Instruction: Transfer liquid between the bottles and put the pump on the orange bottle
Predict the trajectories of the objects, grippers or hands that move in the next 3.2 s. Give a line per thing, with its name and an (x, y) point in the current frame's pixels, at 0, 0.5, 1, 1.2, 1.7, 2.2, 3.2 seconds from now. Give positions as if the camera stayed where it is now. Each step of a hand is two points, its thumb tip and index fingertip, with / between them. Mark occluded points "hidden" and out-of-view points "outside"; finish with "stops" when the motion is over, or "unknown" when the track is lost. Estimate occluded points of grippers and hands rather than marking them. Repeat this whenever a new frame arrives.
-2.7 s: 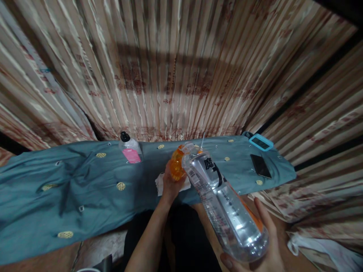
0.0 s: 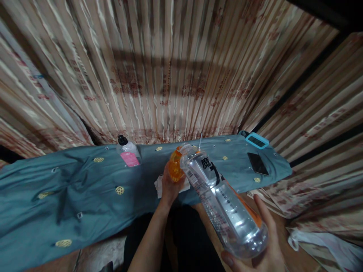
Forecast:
right hand: (224, 243)/(258, 198) (222, 243)/(258, 198) (224, 241)/(258, 196) (224, 238)/(257, 196) (225, 237)/(256, 196) (223, 238)/(248, 203) (226, 232)/(249, 203)

